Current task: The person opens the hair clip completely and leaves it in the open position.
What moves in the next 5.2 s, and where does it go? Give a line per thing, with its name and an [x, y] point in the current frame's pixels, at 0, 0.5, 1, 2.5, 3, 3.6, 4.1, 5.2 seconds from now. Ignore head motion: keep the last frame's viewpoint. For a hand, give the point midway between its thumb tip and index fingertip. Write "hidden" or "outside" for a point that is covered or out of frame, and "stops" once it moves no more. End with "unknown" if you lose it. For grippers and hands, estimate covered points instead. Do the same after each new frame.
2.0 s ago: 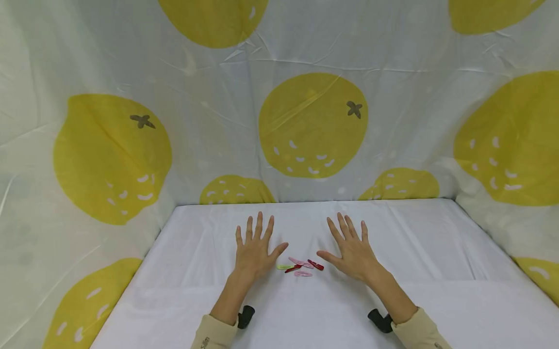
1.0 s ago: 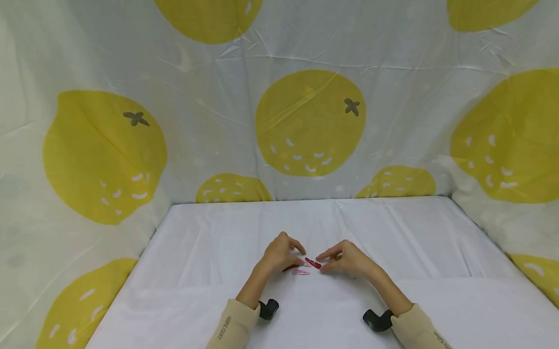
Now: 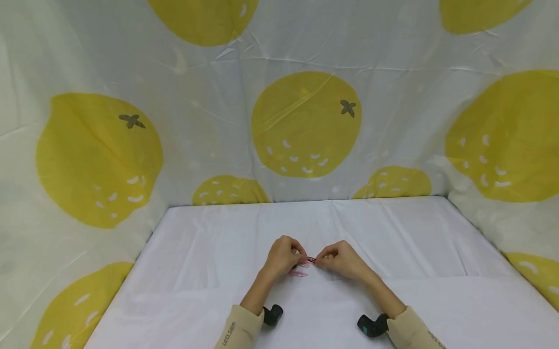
red hair clip: [311, 259] [308, 249] [305, 246] [300, 236] [293, 223] stops
left hand: [300, 259] [296, 251] [292, 248] [289, 240] [281, 225] [282, 226] [281, 229] [278, 263]
right hand: [311, 264] [310, 251] [308, 250] [302, 237] [297, 223] [295, 227] [303, 229] [292, 265]

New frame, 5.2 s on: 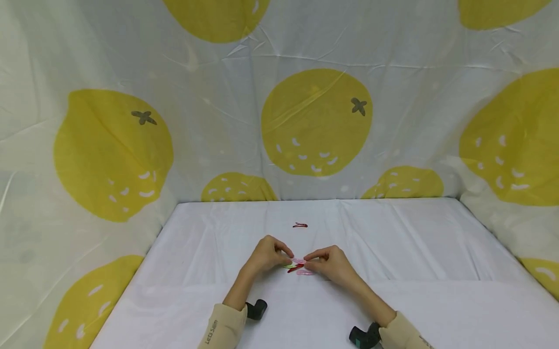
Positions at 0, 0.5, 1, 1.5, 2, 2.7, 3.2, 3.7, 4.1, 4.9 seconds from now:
pink hair clip: [299, 260] [300, 263] [304, 258] [304, 253] [307, 246] [308, 243] [307, 241] [309, 244] [308, 248] [310, 252]
left hand: [286, 262] [290, 266] [299, 261] [297, 247] [298, 249] [297, 245] [297, 244] [299, 249] [302, 251] [306, 249]
right hand: [299, 264] [299, 265] [299, 259] [300, 258] [305, 247] [308, 247] [306, 243] [308, 246] [304, 249] [303, 257]

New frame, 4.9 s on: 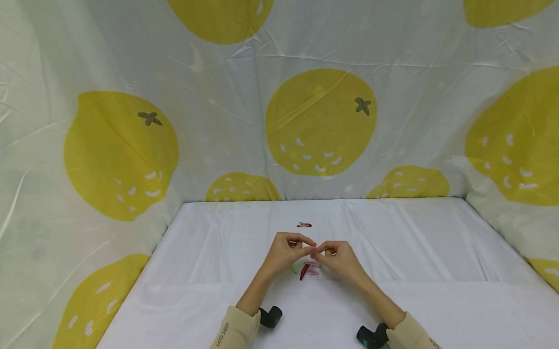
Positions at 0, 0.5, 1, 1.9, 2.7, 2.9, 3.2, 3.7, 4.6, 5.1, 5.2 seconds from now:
pink hair clip: [314, 251] [310, 245] [304, 230] stops
pink hair clip: [314, 265] [314, 265] [314, 265] [314, 265] [314, 265] [314, 265] [314, 265] [310, 264] [307, 258] [308, 248] [308, 248]
left hand: [310, 248] [299, 248] [293, 233] [292, 231] [289, 232] [289, 242] [294, 257] [296, 265] [295, 259] [297, 249] [297, 249]
right hand: [307, 256] [311, 248] [306, 231] [305, 228] [308, 230] [311, 239] [310, 259] [309, 268] [307, 261] [307, 250] [307, 250]

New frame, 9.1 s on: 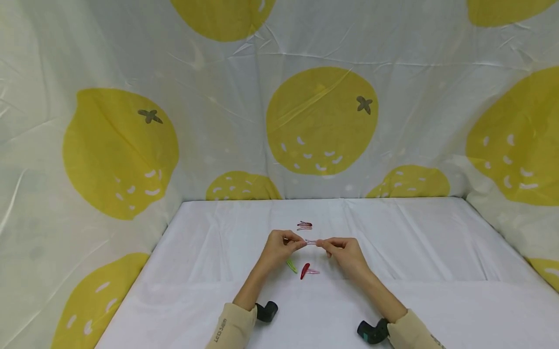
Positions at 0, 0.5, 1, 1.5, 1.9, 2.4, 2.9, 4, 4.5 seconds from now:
pink hair clip: [312, 242] [309, 251] [305, 237] [303, 232] stops
red hair clip: [305, 270] [305, 270] [305, 270] [305, 270] [305, 270] [305, 270] [305, 270] [308, 267] [309, 250]
left hand: [300, 246] [299, 251] [294, 239] [292, 233] [291, 234] [295, 260] [297, 273] [297, 267] [297, 251]
right hand: [316, 249] [310, 252] [307, 238] [305, 231] [306, 230] [312, 255] [305, 269] [308, 272] [310, 253]

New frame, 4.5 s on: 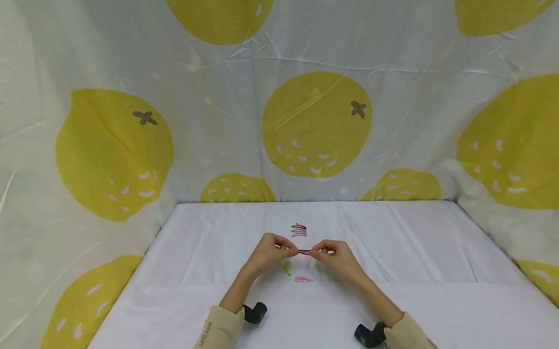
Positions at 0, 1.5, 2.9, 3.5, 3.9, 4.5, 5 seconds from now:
red hair clip: [304, 252] [306, 252] [303, 252] [298, 239] stops
left hand: [292, 253] [294, 254] [290, 255] [285, 241] [287, 241] [285, 240] [285, 256]
right hand: [304, 255] [306, 256] [302, 255] [300, 240] [300, 238] [300, 237] [308, 247]

